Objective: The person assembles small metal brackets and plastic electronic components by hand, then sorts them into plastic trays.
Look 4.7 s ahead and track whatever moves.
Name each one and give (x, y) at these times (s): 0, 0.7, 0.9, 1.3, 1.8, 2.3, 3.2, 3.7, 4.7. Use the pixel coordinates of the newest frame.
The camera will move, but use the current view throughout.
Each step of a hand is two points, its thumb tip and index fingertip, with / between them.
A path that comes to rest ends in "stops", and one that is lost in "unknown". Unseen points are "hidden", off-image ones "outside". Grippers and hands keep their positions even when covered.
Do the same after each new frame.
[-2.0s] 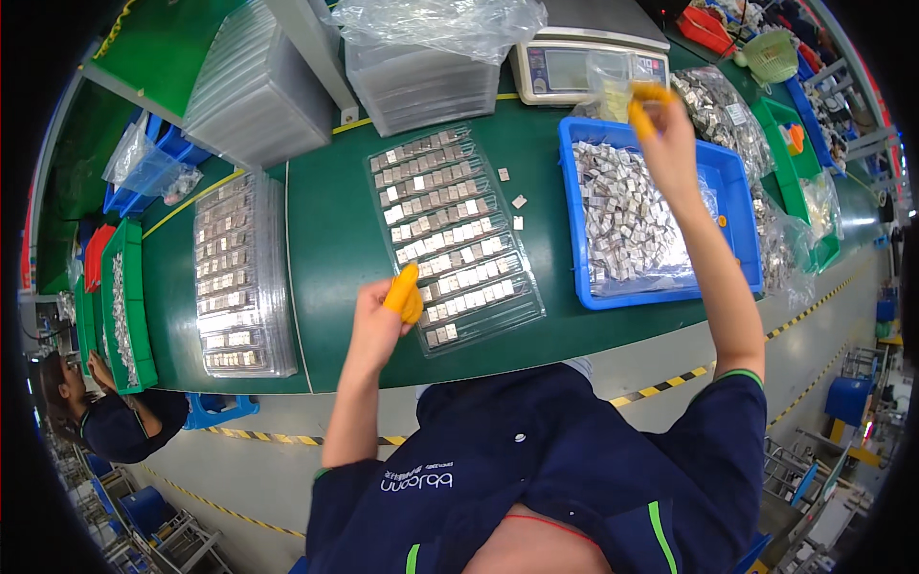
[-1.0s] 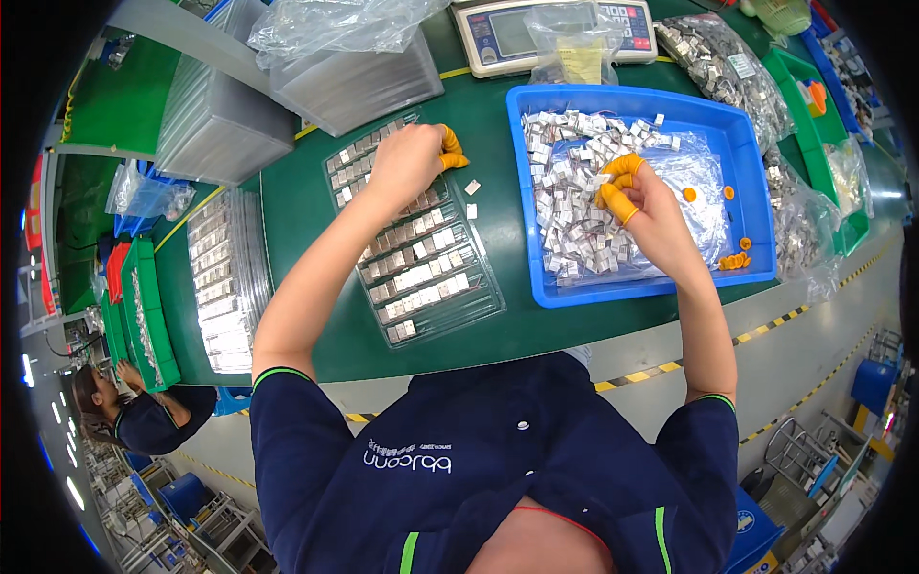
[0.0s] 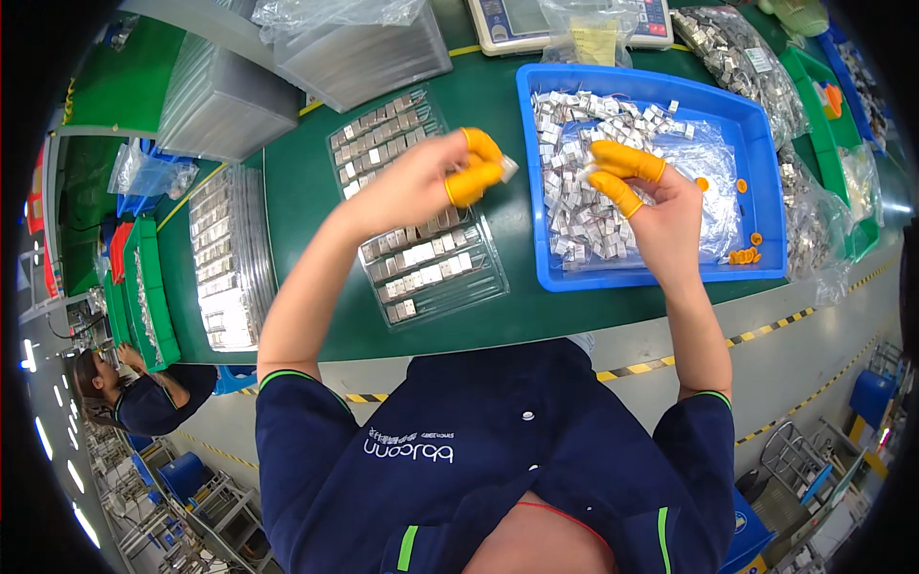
bunch of small metal brackets: hidden (439, 274) (437, 286) (434, 329) (424, 327) (388, 359) (416, 365) hidden hidden
silver metal connector shell: (508, 168) (469, 246) (468, 268) (470, 326) (450, 307) (422, 301) (414, 306) stops
white plastic electronic component: (587, 171) (491, 243) (484, 263) (485, 328) (450, 312) (424, 300) (414, 306) stops
left hand: (491, 177)/(492, 168) (467, 247)/(461, 242) (466, 262)/(454, 256) (474, 321)/(464, 306) (442, 304)/(449, 305) (372, 321)/(402, 343) (379, 318)/(449, 334) (425, 323)/(443, 323) (414, 315)/(436, 315)
right hand: (600, 178)/(599, 153) (506, 260)/(507, 234) (496, 276)/(497, 251) (484, 338)/(475, 297) (464, 316)/(460, 299) (456, 307)/(441, 303) (438, 352)/(420, 332) (449, 324)/(445, 305) (451, 346)/(434, 338)

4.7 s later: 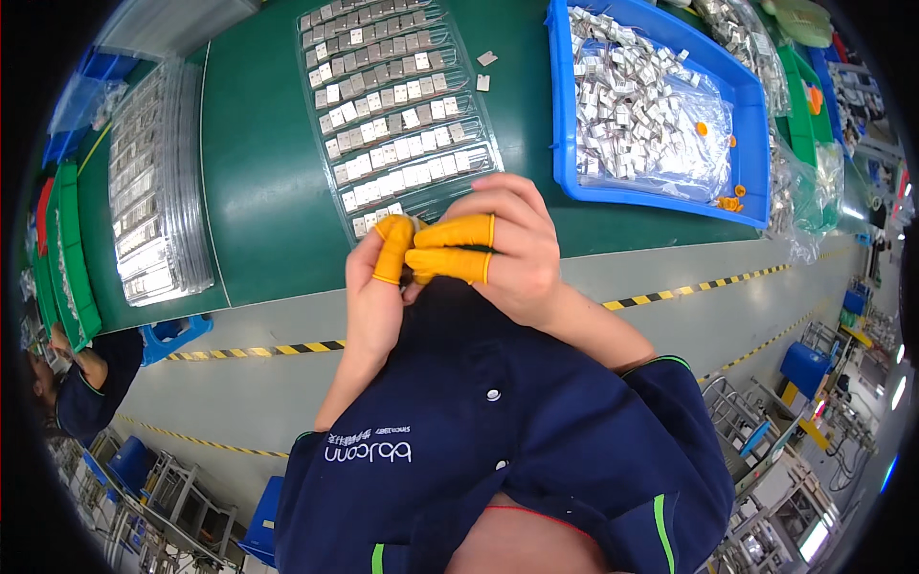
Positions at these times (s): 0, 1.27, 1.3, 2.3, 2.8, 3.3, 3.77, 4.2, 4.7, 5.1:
bunch of small metal brackets: hidden (353, 260) (352, 261) (399, 276) (422, 284) (403, 285) (417, 277) (394, 255) (386, 266) (397, 272)
small silver metal connector: (416, 225) (411, 210) stops
small silver metal connector: hidden (349, 217) (348, 217) (457, 260) (437, 216) (429, 201) stops
small silver metal connector: hidden hidden hidden hidden hidden hidden (452, 238) (434, 230) (451, 200) (443, 197)
left hand: (396, 225)/(421, 227) (330, 223)/(366, 214) (329, 224)/(366, 214) (450, 267)/(458, 303) (409, 237)/(452, 252) (350, 236)/(430, 239) (399, 224)/(450, 243) (420, 230)/(429, 228) (364, 225)/(411, 221) (339, 228)/(415, 213)
right hand: (450, 263)/(434, 250) (452, 212)/(446, 192) (451, 213)/(445, 191) (469, 259)/(466, 236) (465, 231)/(458, 209) (442, 259)/(429, 226) (459, 242)/(455, 219) (452, 256)/(454, 219) (479, 212)/(475, 193) (463, 234)/(460, 200)

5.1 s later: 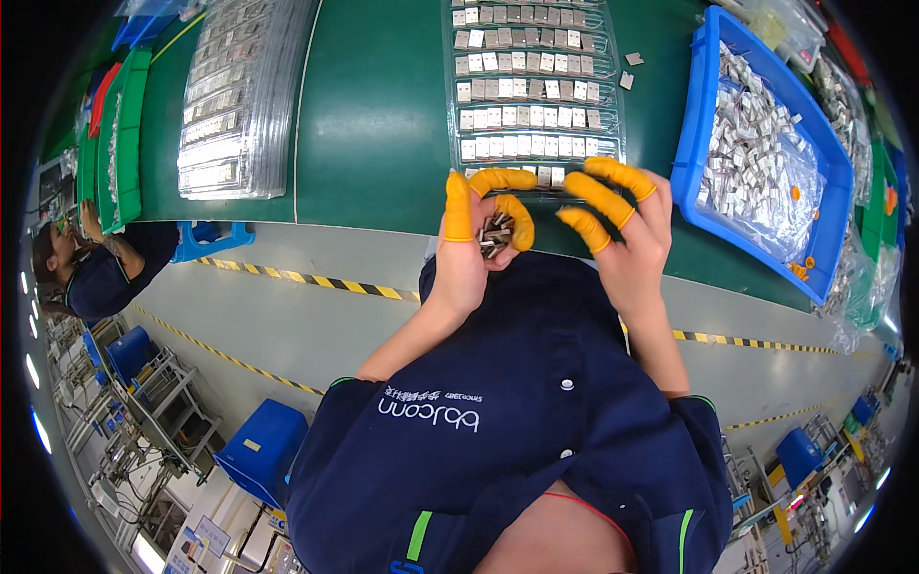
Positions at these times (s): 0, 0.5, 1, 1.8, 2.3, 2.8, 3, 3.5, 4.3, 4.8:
bunch of small metal brackets: (495, 235) (532, 246) (531, 254) (538, 198) (558, 198) (557, 188) (562, 189) (569, 204) (550, 222) (519, 246)
silver metal connector shell: hidden hidden (569, 219) (603, 198) (629, 205) (630, 183) (631, 188) (648, 211) (631, 251) (592, 272)
white plastic electronic component: hidden hidden hidden hidden hidden (722, 143) (743, 155) (666, 213) (639, 254) (595, 274)
left hand: (452, 174)/(526, 182) (536, 200)/(557, 191) (553, 216)/(568, 226) (582, 196)/(594, 180) (613, 205)/(615, 185) (606, 190)/(617, 176) (615, 198)/(619, 173) (631, 224)/(632, 192) (604, 250)/(612, 226) (576, 265)/(581, 243)
right hand: (569, 218)/(579, 184) (569, 241)/(570, 217) (582, 229)/(581, 205) (733, 174)/(738, 156) (728, 176)/(737, 164) (738, 164)/(744, 160) (748, 181)/(751, 173) (677, 229)/(666, 218) (642, 277)/(646, 260) (597, 271)/(591, 232)

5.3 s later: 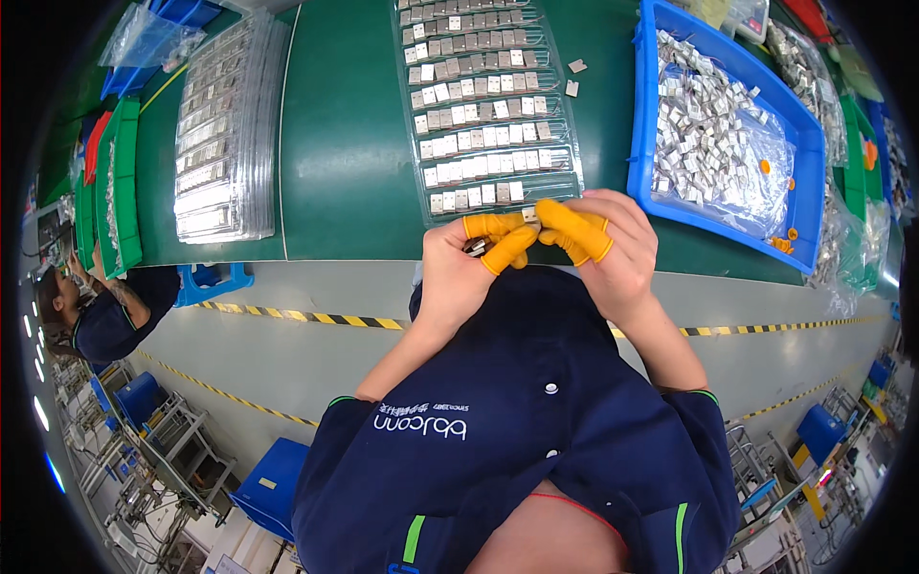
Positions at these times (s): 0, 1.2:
silver metal connector shell: (530, 214) (533, 186)
white plastic electronic component: (530, 214) (533, 186)
left hand: (527, 234)/(526, 226) (455, 193)/(517, 180)
right hand: (565, 233)/(559, 209) (523, 250)/(522, 218)

